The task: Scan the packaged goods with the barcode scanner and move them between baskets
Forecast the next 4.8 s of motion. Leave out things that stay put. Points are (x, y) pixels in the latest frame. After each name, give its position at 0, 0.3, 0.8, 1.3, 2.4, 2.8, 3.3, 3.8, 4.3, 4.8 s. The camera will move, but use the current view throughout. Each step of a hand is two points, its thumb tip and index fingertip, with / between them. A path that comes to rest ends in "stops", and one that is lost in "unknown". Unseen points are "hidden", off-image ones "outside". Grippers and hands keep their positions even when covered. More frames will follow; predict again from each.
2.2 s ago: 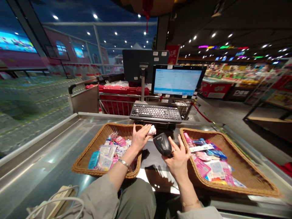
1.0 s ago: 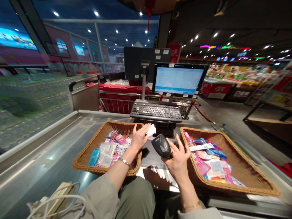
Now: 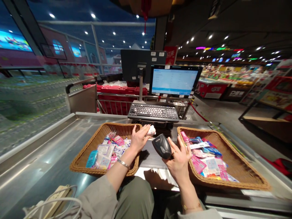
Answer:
black barcode scanner: (162, 146) (171, 146) (190, 145) hidden (235, 153) (231, 152) (213, 144) (183, 138) (163, 137) (157, 137)
small white packet with blue and red print: (151, 130) (156, 131) (167, 131) (183, 134) (206, 136) (201, 137) stops
left hand: (150, 135)/(152, 126) (154, 136)/(157, 127) (166, 136)/(172, 127) (183, 140)/(189, 131) (202, 138)/(209, 130) (200, 139)/(199, 128) (183, 142)/(183, 129) (157, 142)/(157, 131) (130, 142)/(132, 134) (116, 155)/(118, 153)
right hand: (166, 152)/(164, 147) (173, 152)/(174, 143) (187, 152)/(192, 144) unknown

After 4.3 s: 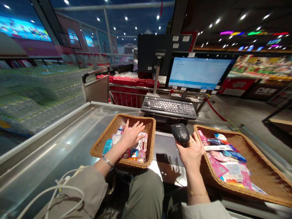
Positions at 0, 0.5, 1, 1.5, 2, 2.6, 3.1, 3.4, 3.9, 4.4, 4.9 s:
black barcode scanner: (181, 134) (173, 134) (171, 133) (172, 134) stops
flat white pack with red edge: hidden hidden hidden (129, 139) (135, 139) (135, 136) (137, 136) (137, 137) (141, 128) (147, 123) (153, 120)
left hand: (144, 135)/(146, 127) (130, 146)/(131, 144) (125, 152)/(123, 151) (133, 143)/(130, 140) (138, 132)/(134, 132) (136, 139)/(135, 131) (136, 144)/(138, 132) (137, 145)/(138, 134) (139, 134)/(141, 124) (144, 128)/(148, 119) (149, 125)/(155, 117)
right hand: (178, 139)/(181, 135) (171, 140)/(174, 135) (169, 139)/(172, 134) (170, 139)/(173, 134) (172, 140)/(175, 137) (173, 141)/(174, 139) stops

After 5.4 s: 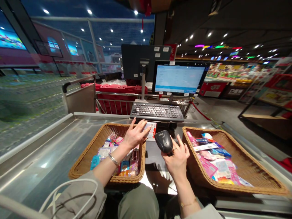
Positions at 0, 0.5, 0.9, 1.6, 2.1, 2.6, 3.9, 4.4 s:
black barcode scanner: (164, 141) (164, 142) (164, 143) (165, 142) (173, 143) (193, 145) (257, 159) (228, 148)
flat white pack with red edge: (150, 131) (151, 131) (151, 130) (151, 131) (158, 130) (171, 132) (212, 156) (204, 155)
left hand: (145, 134)/(151, 127) (146, 135)/(151, 128) (147, 135)/(151, 128) (147, 136)/(151, 128) (154, 137)/(158, 127) (168, 139)/(174, 129) (222, 169)/(216, 143) (200, 155)/(199, 138)
right hand: (165, 149)/(166, 142) (165, 150)/(165, 144) (165, 151)/(165, 145) (167, 150)/(168, 142) (174, 149)/(178, 141) (193, 152)/(197, 147) (250, 164)/(255, 166) (227, 156)/(230, 154)

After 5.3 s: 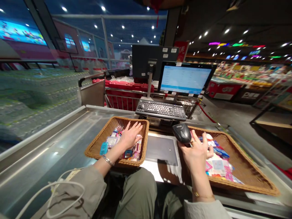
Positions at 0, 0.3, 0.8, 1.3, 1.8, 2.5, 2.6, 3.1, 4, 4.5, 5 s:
black barcode scanner: (182, 133) (176, 133) (170, 134) (166, 134) (166, 134) (168, 135) (168, 134) (170, 134) (171, 136) stops
blue plastic case: (104, 148) (104, 148) (104, 148) (104, 148) (104, 150) (120, 138) (126, 134) (139, 128) (163, 125) stops
left hand: (141, 136)/(143, 127) (125, 137)/(128, 127) (112, 141)/(115, 132) (103, 151)/(110, 142) (104, 150)/(106, 147) (119, 134)/(120, 135) (122, 132)/(124, 133) (135, 127)/(138, 126) (157, 125)/(161, 124) stops
right hand: (182, 139)/(184, 137) (175, 139)/(177, 137) (170, 139)/(172, 139) (166, 140)/(168, 139) (167, 141)/(168, 140) (168, 141)/(170, 139) (169, 141)/(170, 139) (171, 141)/(171, 140) (175, 144)/(174, 141) stops

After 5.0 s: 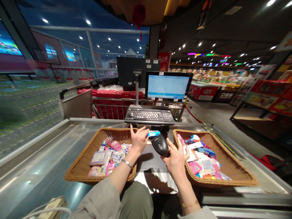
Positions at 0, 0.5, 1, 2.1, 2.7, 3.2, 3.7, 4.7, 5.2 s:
black barcode scanner: (160, 145) (162, 145) (170, 144) (224, 153) (245, 161) (222, 151) (188, 143) (156, 140) (142, 141)
blue plastic case: (154, 133) (154, 133) (159, 133) (193, 141) (222, 172) stops
left hand: (148, 134)/(152, 132) (149, 134)/(152, 132) (154, 134)/(157, 132) (188, 142)/(191, 140) (210, 164)/(213, 152) (185, 150)/(186, 139) (155, 150)/(155, 138) (101, 166)/(109, 148) (97, 168)/(105, 152)
right hand: (164, 153)/(163, 149) (167, 154)/(164, 150) (173, 153)/(172, 147) (219, 158)/(223, 157) (235, 163)/(241, 168) (217, 157)/(219, 159) (186, 149)/(188, 148) (155, 146)/(158, 143) (143, 147)/(144, 145)

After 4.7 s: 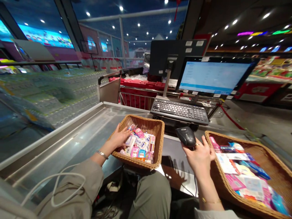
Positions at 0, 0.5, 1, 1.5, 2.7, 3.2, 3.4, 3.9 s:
black barcode scanner: (186, 136) (170, 134) (165, 132) (172, 131) (188, 140) (187, 141) (187, 141) (192, 141)
clear box with purple label: (126, 140) (128, 140) (135, 132) (153, 125) (179, 127) (181, 126) (181, 126) (184, 126)
left hand: (127, 147)/(134, 133) (124, 148)/(130, 135) (133, 138)/(137, 126) (149, 130)/(153, 116) (173, 133)/(177, 120) (174, 133)/(179, 119) (174, 132)/(179, 119) (176, 131)/(183, 117)
right hand: (184, 143)/(187, 141) (170, 140)/(170, 138) (166, 137)/(167, 135) (173, 137)/(173, 135) (190, 148)/(190, 143) (190, 148)/(189, 143) (190, 148)/(189, 144) (194, 151)/(193, 146)

